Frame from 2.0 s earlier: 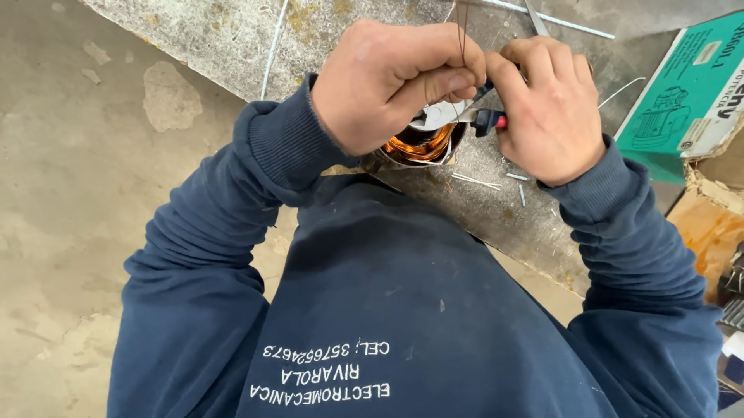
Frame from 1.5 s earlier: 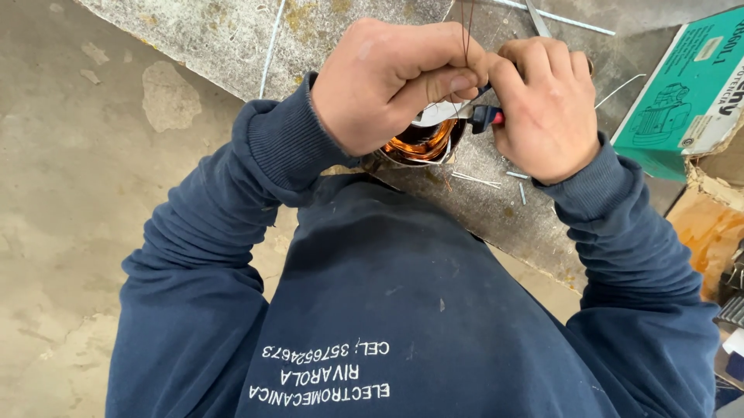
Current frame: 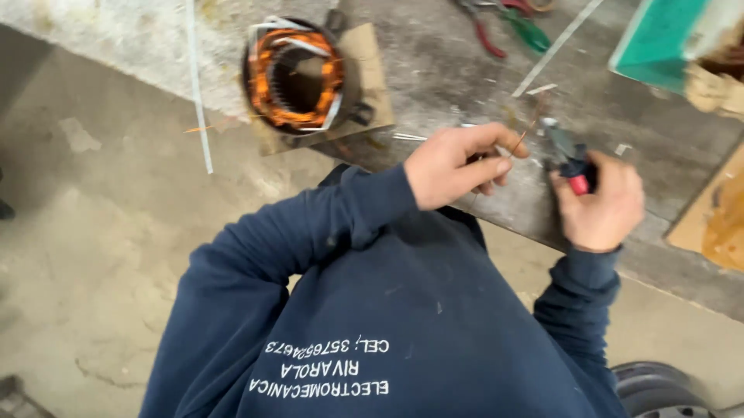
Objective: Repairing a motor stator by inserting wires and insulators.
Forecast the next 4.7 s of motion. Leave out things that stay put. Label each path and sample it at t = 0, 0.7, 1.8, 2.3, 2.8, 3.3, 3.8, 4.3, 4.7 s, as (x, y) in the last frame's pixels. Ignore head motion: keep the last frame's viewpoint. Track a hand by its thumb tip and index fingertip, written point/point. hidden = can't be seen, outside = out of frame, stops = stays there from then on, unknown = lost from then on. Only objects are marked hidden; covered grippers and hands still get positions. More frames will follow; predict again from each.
red and black cutting pliers: (572, 165) (541, 181) (483, 224) stops
white insulating sleeve: (409, 138) (409, 138) (409, 138) (409, 138) (409, 138) (392, 190) (378, 225) (399, 230) (392, 197)
right hand: (555, 179)/(586, 164) (541, 198)/(575, 178) (335, 119)/(345, 89) (308, 101)/(315, 88) (437, 195)/(442, 186) (404, 211)/(409, 206) (390, 255)/(396, 248) (397, 249)/(407, 237) (381, 223)/(384, 207)

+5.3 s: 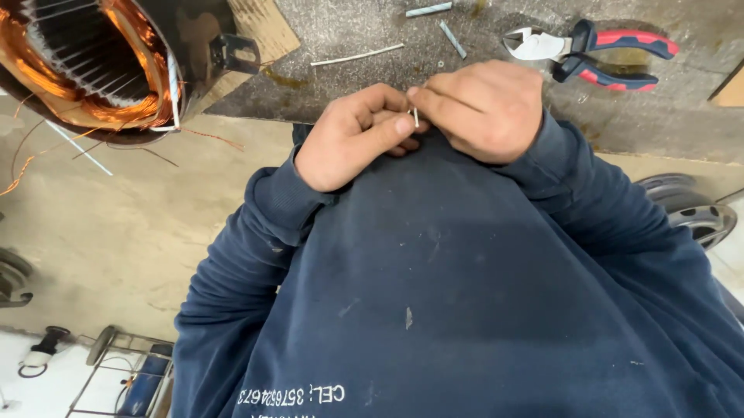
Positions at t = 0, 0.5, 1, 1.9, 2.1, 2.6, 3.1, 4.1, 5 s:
left hand: (405, 122)/(415, 112) (405, 133)/(412, 130) (410, 134)/(410, 124) (382, 129)/(404, 118) (379, 126)/(403, 117) (397, 128)/(405, 109) (392, 126)/(396, 112) (392, 132)/(397, 120) (397, 126)/(398, 120)
right hand: (428, 110)/(415, 92) (424, 121)/(421, 107) (419, 131)/(434, 116) (425, 126)/(429, 117) (427, 123)/(430, 114) (425, 123)/(425, 112) (426, 122)/(427, 113) (421, 127)/(422, 113) (415, 123)/(418, 108)

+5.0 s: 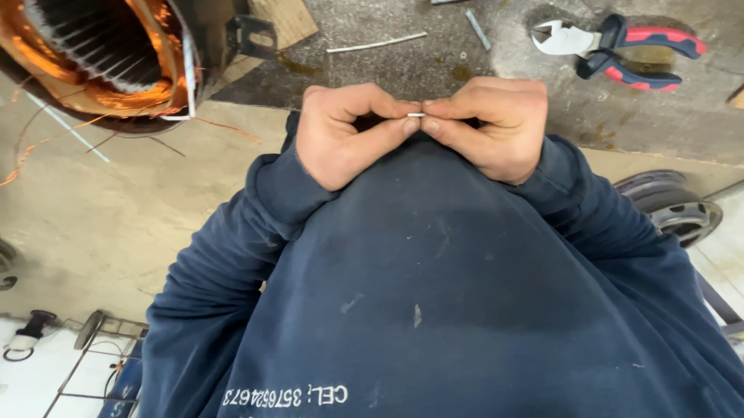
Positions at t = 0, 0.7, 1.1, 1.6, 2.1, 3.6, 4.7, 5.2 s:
red and black cutting pliers: (611, 49) (611, 49) (611, 49) (611, 49) (611, 49) (611, 49) (527, 70) (478, 83)
white insulating sleeve: (415, 115) (404, 101) (405, 93) (406, 90) (410, 98) (436, 105) (448, 53) (447, 60)
left hand: (410, 122)/(411, 116) (390, 104)/(390, 102) (388, 100)/(389, 98) (380, 94)/(384, 92) (390, 99)/(393, 99) (427, 116)/(423, 101) (411, 107)/(424, 57) (410, 117)/(421, 64)
right hand: (427, 121)/(431, 105) (409, 106)/(427, 88) (418, 99)/(429, 77) (404, 95)/(419, 76) (431, 106)/(426, 92) (449, 100)/(448, 86) (503, 106)/(504, 77) (496, 101)/(484, 42)

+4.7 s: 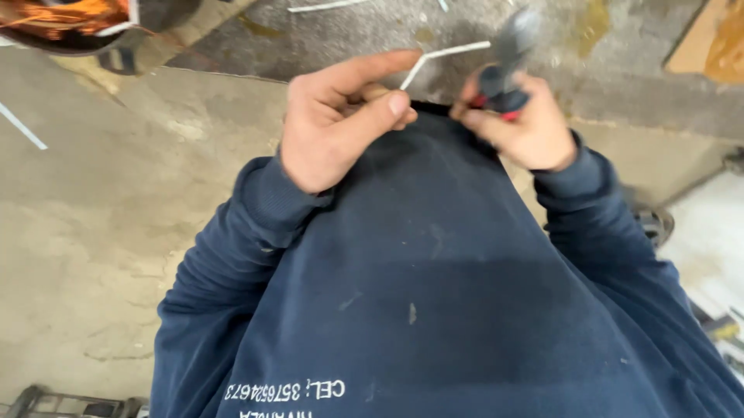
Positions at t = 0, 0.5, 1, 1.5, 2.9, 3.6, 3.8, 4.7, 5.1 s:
red and black cutting pliers: (503, 75) (461, 84) (454, 85) (449, 101) outside stops
white insulating sleeve: (432, 55) (434, 60) (427, 67) (422, 88) (391, 132) (450, 139) (432, 81) (431, 31) (431, 41)
left hand: (397, 104)/(409, 58) (397, 113)/(408, 63) (394, 112)/(404, 69) (397, 115)/(399, 61) (373, 149)/(381, 140) (277, 209)/(295, 187) (146, 204)/(158, 177) (370, 60)/(386, 40) (380, 60)/(392, 31)
right hand: (477, 111)/(477, 84) (472, 105)/(462, 49) (467, 108)/(452, 53) (456, 120)/(451, 88) (431, 122)/(420, 85) (452, 139)/(453, 110) (450, 82)/(455, 64) (429, 31)/(446, 10) (426, 30)/(443, 9)

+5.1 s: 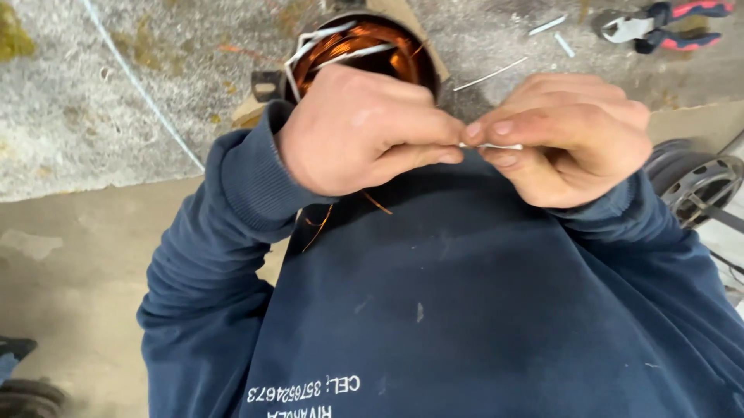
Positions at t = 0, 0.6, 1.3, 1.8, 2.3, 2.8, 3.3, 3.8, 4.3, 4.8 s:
white insulating sleeve: (493, 146) (505, 147) (466, 151) (477, 162) (441, 144) hidden hidden hidden (443, 139) (443, 139)
left hand: (452, 160)/(458, 139) (447, 164)/(442, 145) (423, 161)/(422, 130) (433, 171)/(431, 158) (427, 160)/(428, 142) (434, 174)/(420, 151) (429, 132)/(429, 125) (433, 142)/(463, 118) (307, 396)/(349, 244) (385, 357)/(405, 211)
right hand: (487, 139)/(499, 125) (481, 144)/(498, 132) (456, 156)/(472, 145) (446, 158)/(457, 141) (428, 147)/(442, 133) (420, 164)/(438, 136) (455, 143)/(462, 126) (449, 151)/(457, 134) (469, 231)/(465, 228) (397, 256)/(375, 263)

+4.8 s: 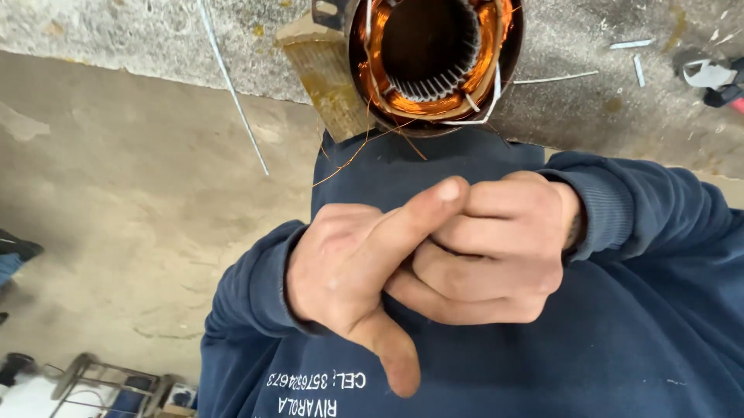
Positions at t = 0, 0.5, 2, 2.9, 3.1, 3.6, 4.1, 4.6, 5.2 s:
short white insulating sleeve: hidden (427, 263) (465, 100) (458, 107) (450, 111) (427, 165) (434, 140) (430, 142) hidden
left hand: (394, 376)/(439, 210) (400, 253)/(415, 240) (386, 129)/(397, 96) (383, 132)/(395, 103) (388, 132)/(400, 105) (392, 140)/(417, 115) (410, 138)/(409, 102) (417, 135)/(425, 119) (413, 142)/(421, 130)
right hand: (421, 261)/(395, 267) (435, 252)/(443, 256) (477, 95)/(479, 70) (463, 109)/(468, 80) (449, 109)/(461, 85) (440, 158)/(422, 134) (449, 147)/(435, 132) (456, 155)/(444, 139) (459, 171)/(451, 156)

